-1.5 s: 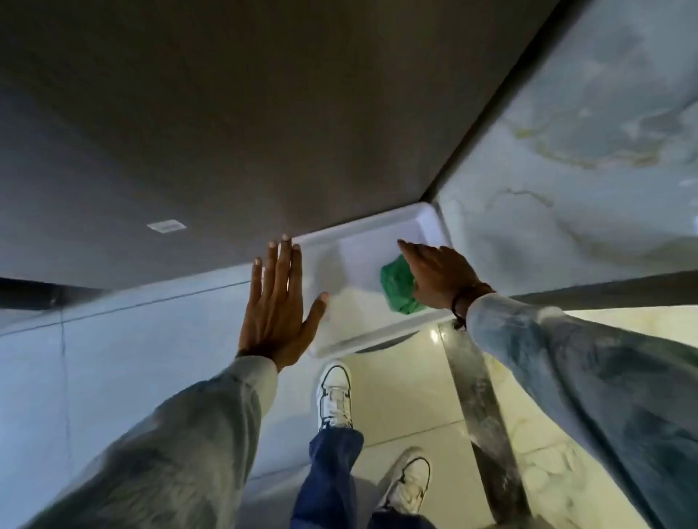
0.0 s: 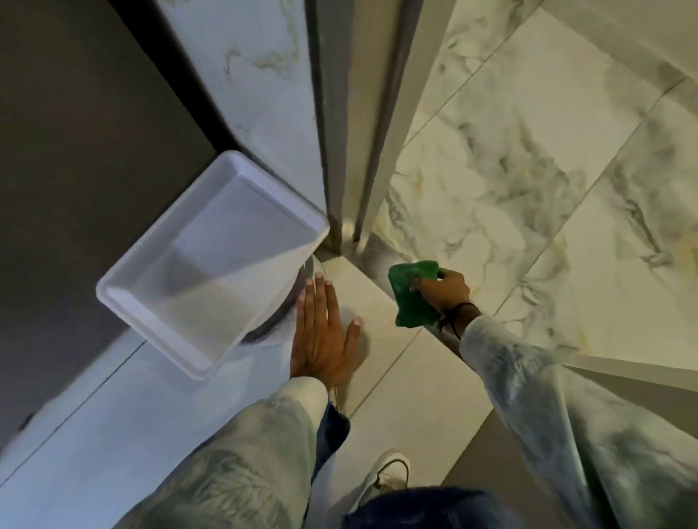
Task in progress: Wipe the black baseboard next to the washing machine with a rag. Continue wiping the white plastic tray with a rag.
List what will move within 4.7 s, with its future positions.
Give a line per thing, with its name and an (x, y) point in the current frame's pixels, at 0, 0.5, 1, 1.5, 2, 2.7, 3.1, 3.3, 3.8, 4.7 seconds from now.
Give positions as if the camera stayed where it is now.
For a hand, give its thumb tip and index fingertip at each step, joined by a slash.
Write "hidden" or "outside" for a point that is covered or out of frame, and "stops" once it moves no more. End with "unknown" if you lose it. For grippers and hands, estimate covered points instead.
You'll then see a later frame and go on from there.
green rag: (414, 292) (382, 261) (378, 255) (412, 268) (430, 287) (481, 352) (500, 370) (510, 368) (486, 347) (398, 295)
left hand: (356, 317)/(326, 280) (361, 297)/(345, 277) (357, 297)/(342, 278) (358, 297)/(342, 277) (380, 303)/(365, 284) (387, 315)/(372, 294) (387, 315)/(373, 293) (387, 315)/(373, 292) (386, 315)/(372, 293) (354, 302)/(332, 271)
right hand: (409, 285)/(418, 279) (373, 261)/(381, 263) (360, 263)/(372, 243) (394, 268)/(407, 251) (411, 278)/(429, 266) (469, 340)/(492, 338) (494, 353)/(514, 360) (502, 347)/(520, 357) (468, 328)/(500, 335) (417, 290)/(404, 278)

